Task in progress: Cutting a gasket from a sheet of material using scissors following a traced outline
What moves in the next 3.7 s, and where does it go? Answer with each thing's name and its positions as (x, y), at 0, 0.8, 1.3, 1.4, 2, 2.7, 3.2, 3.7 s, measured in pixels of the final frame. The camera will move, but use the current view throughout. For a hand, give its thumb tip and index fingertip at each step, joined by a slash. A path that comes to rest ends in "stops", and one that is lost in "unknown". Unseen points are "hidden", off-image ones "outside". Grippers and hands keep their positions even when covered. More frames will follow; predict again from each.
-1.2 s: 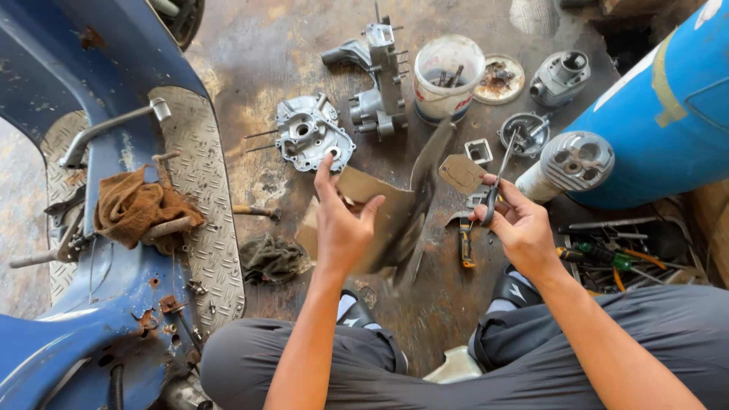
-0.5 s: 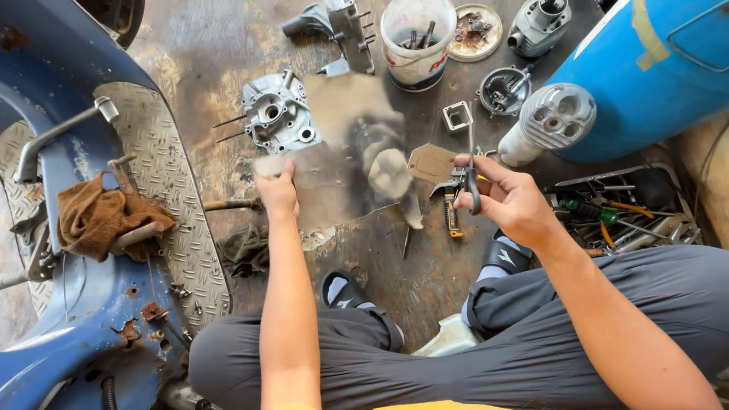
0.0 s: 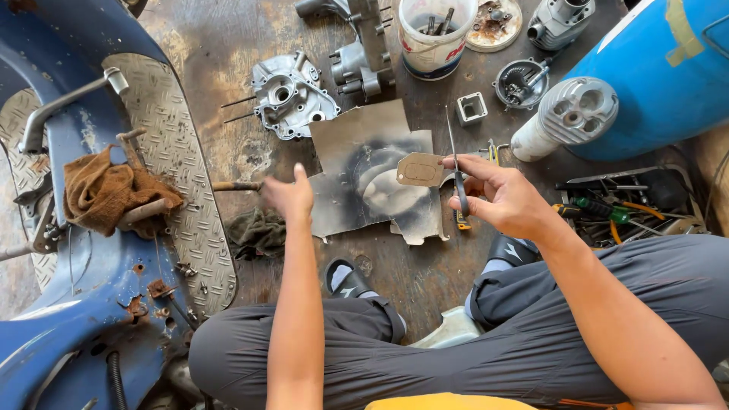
large paint-stained cardboard sheet: (370, 177) (370, 177) (370, 177) (370, 177) (370, 177) (370, 177) (357, 148) (343, 156)
small brown gasket piece with traced outline: (420, 170) (414, 185) (419, 191) (413, 184) (385, 173) (386, 196) (390, 184) (389, 201)
black-handled scissors: (458, 173) (451, 185) (446, 183) (448, 180) (448, 180) (445, 196) (433, 203) (430, 199)
left hand: (301, 165)/(276, 174) (406, 198)/(398, 166) (406, 191)/(408, 187) (402, 188)/(402, 184) (378, 178)/(377, 179) (382, 196)/(381, 198) (387, 187)/(385, 190) (383, 204)/(382, 206)
right hand: (455, 206)/(447, 166) (456, 227)/(442, 182) (448, 225)/(436, 183) (445, 219)/(437, 178) (446, 198)/(449, 184) (441, 212)/(447, 196) (425, 221)/(435, 207) (415, 212)/(428, 200)

